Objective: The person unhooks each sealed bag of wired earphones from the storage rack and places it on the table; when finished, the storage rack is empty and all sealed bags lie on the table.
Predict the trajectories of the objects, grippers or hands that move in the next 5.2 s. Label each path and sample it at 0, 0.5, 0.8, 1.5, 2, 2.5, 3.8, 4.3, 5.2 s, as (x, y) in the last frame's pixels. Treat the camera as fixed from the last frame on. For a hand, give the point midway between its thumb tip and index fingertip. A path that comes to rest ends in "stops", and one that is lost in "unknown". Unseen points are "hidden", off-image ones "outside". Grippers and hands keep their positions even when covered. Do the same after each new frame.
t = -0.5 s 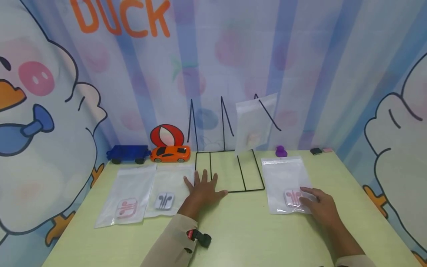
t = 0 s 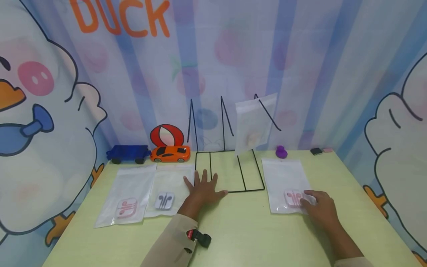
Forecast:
white sealed bag of pale pink earphones: (255, 123) (255, 123) (255, 123) (255, 123) (255, 123) (257, 123) (261, 134) (267, 140) (273, 156)
right hand: (297, 190) (299, 184) (288, 172) (267, 142) (259, 139) (254, 145) (261, 151) (268, 158) (273, 173)

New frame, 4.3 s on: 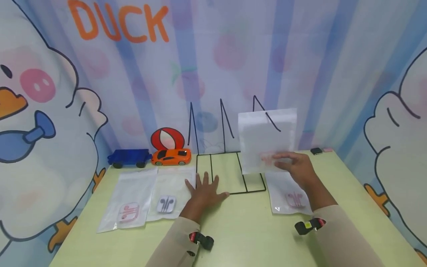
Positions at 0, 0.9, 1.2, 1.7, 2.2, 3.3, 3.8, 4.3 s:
white sealed bag of pale pink earphones: (268, 141) (274, 157) (276, 159) (281, 163) (292, 177) (327, 187) stops
right hand: (269, 159) (274, 173) (277, 177) (280, 183) (295, 192) (329, 186) (332, 186) (336, 187)

